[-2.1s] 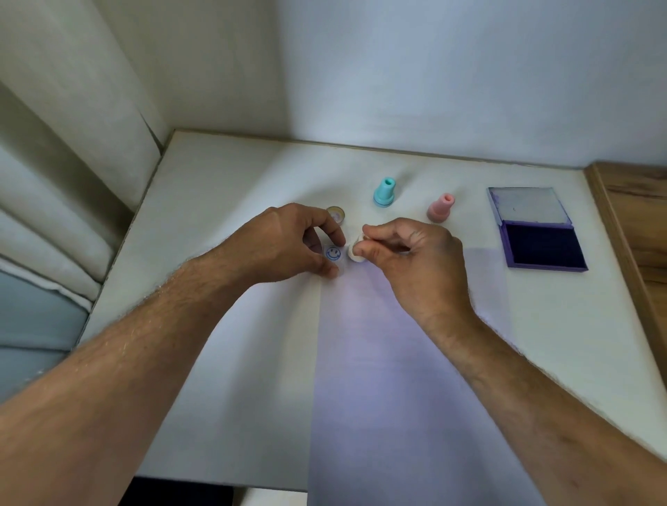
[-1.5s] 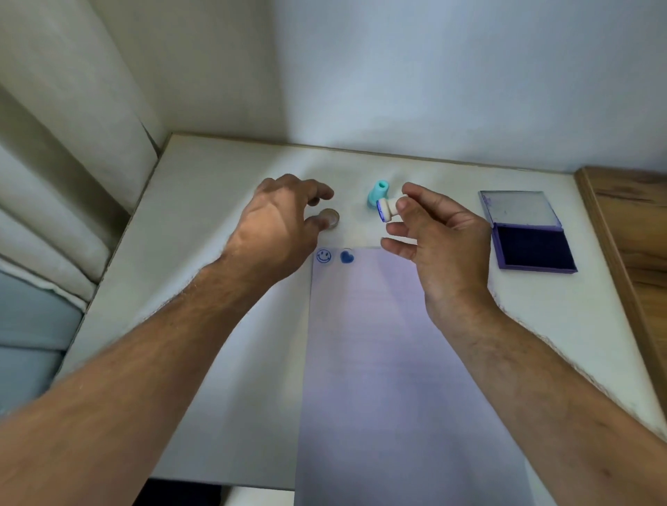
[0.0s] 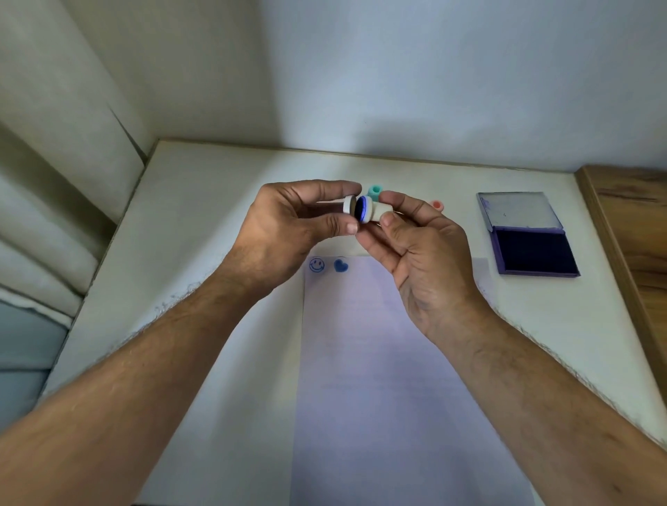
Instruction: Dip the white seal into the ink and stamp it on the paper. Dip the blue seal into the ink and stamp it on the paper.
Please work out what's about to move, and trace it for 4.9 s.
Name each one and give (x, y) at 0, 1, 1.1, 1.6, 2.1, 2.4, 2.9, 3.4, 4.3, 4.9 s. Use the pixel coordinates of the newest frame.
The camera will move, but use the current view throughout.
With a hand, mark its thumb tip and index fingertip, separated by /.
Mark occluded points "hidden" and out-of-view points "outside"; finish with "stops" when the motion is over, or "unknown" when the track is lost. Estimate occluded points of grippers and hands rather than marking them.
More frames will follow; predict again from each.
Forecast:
white seal stamp: (373, 211) (365, 210) (366, 211) (365, 219) (382, 205) (403, 223) (401, 220) (402, 221) stops
white seal cap: (349, 206) (346, 206) (347, 207) (349, 215) (368, 205) (398, 227) (396, 226) hidden hidden hidden
turquoise blue seal stamp: (374, 192) (374, 192) (374, 192) (374, 192) (374, 192) (374, 192) (374, 192) (374, 192) (367, 210) (421, 193)
turquoise seal cap with yellow sticker: (370, 207) (370, 207) (370, 207) (370, 207) (370, 207) (370, 207) (370, 207) (370, 207) (363, 217) (405, 189)
left hand: (354, 225)/(357, 188) (350, 223)/(356, 190) (350, 226)/(355, 192) (353, 233)/(355, 198) (355, 224)/(343, 170) (344, 222)/(347, 189) (340, 214)/(344, 184) (335, 208)/(341, 179) (342, 229)/(345, 183) (418, 212)/(424, 163)
right hand: (382, 220)/(376, 199) (375, 223)/(377, 196) (375, 222)/(377, 198) (375, 222)/(371, 210) (392, 203)/(398, 192) (406, 215)/(405, 198) (402, 216)/(405, 196) (370, 227)/(375, 178) (375, 209)/(371, 184) (427, 178)/(406, 197)

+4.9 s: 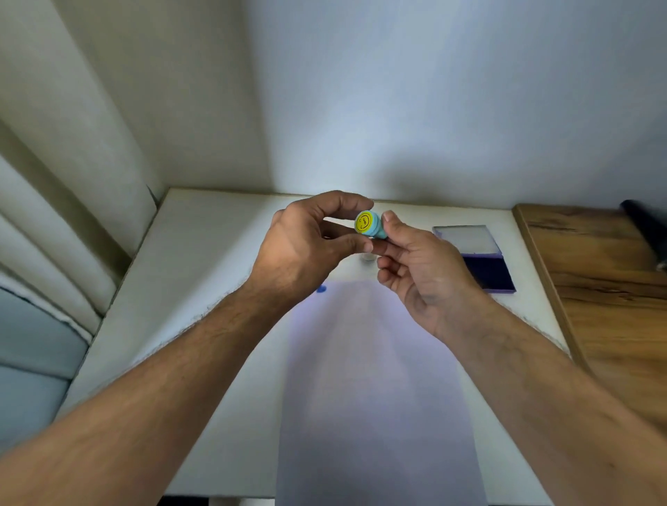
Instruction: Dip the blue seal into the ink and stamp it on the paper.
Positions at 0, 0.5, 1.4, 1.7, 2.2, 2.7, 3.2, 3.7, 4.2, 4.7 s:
turquoise blue seal stamp: (375, 226) (422, 236) (452, 247) (457, 241) (480, 237) (470, 255) (482, 266) (472, 275) (471, 277) (468, 254)
turquoise seal cap with yellow sticker: (366, 223) (407, 230) (431, 240) (425, 230) (428, 229) (416, 250) (410, 248) (404, 245) (393, 242) (353, 236)
left hand: (373, 240)/(374, 205) (409, 245)/(420, 212) (432, 253)/(438, 226) (424, 246)/(435, 218) (427, 248)/(437, 224) (415, 262)/(426, 243) (410, 263)/(420, 242) (405, 259)/(417, 239) (395, 257)/(405, 235) (355, 250)/(365, 231)
right hand: (380, 215)/(367, 230) (421, 220)/(398, 238) (445, 248)/(431, 243) (446, 253)/(442, 229) (455, 254)/(464, 228) (469, 249)/(472, 246) (476, 258)/(478, 240) (470, 261)/(471, 257) (468, 264)/(468, 256) (466, 241)/(470, 236)

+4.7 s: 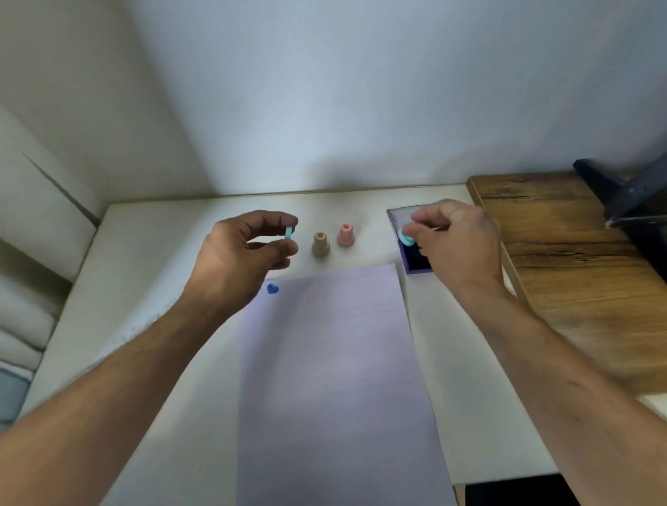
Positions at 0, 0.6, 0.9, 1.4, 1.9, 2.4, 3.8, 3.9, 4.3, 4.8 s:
turquoise blue seal stamp: (407, 237) (291, 264) (288, 276) (287, 281) (280, 284) (280, 283) (286, 270) (287, 255) (283, 239) (279, 246)
turquoise seal cap with yellow sticker: (289, 234) (255, 251) (252, 263) (251, 272) (252, 274) (257, 273) (257, 255) (259, 250) (265, 242) (267, 245)
left hand: (293, 248)/(299, 227) (255, 257)/(262, 237) (252, 270)/(260, 250) (248, 281)/(260, 259) (250, 280)/(260, 259) (257, 278)/(266, 256) (259, 259)/(265, 239) (259, 257)/(266, 236) (269, 256)/(266, 233) (269, 258)/(269, 236)
right hand: (408, 224)/(412, 217) (300, 258)/(301, 245) (288, 269)/(292, 248) (285, 275)/(287, 255) (276, 284)/(284, 263) (279, 282)/(284, 267) (281, 268)/(284, 251) (288, 248)/(294, 237) (293, 247)/(294, 233) (287, 254)/(287, 239)

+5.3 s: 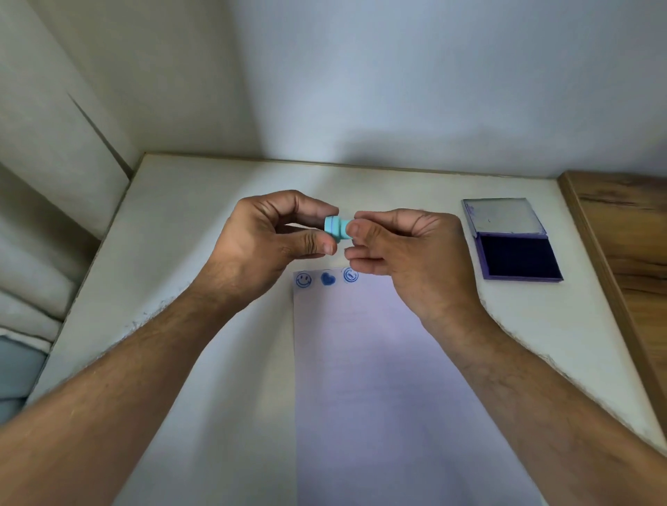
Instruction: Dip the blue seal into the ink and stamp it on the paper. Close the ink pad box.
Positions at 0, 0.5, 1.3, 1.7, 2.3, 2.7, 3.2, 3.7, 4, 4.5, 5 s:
turquoise blue seal stamp: (342, 227) (346, 208) (355, 235) (358, 236) (370, 230) stops
turquoise seal cap with yellow sticker: (329, 226) (334, 206) (352, 237) (356, 238) hidden hidden hidden hidden hidden hidden hidden
purple ink pad box with hinged lid: (512, 239) (512, 239) (512, 239) (512, 239) (512, 239) (512, 239) (512, 239) (512, 239) (519, 234) (526, 255) (523, 254)
left hand: (335, 245)/(334, 215) (341, 229)/(335, 190) (318, 237)/(327, 200) (320, 235)/(332, 205) (367, 221)/(388, 195) (463, 216)/(477, 196) (492, 208)/(487, 192) (475, 216)/(477, 194) (502, 208)/(511, 187) (521, 278)/(535, 240) (513, 278)/(496, 251)
right hand: (353, 226)/(356, 217) (359, 198)/(364, 197) (368, 235)/(366, 226) (369, 226)/(366, 211) (432, 218)/(449, 188) (492, 247)/(543, 216) (480, 266)/(565, 237) (481, 272)/(569, 231) (485, 272)/(571, 230) (503, 268)/(552, 230) (512, 272)/(532, 275)

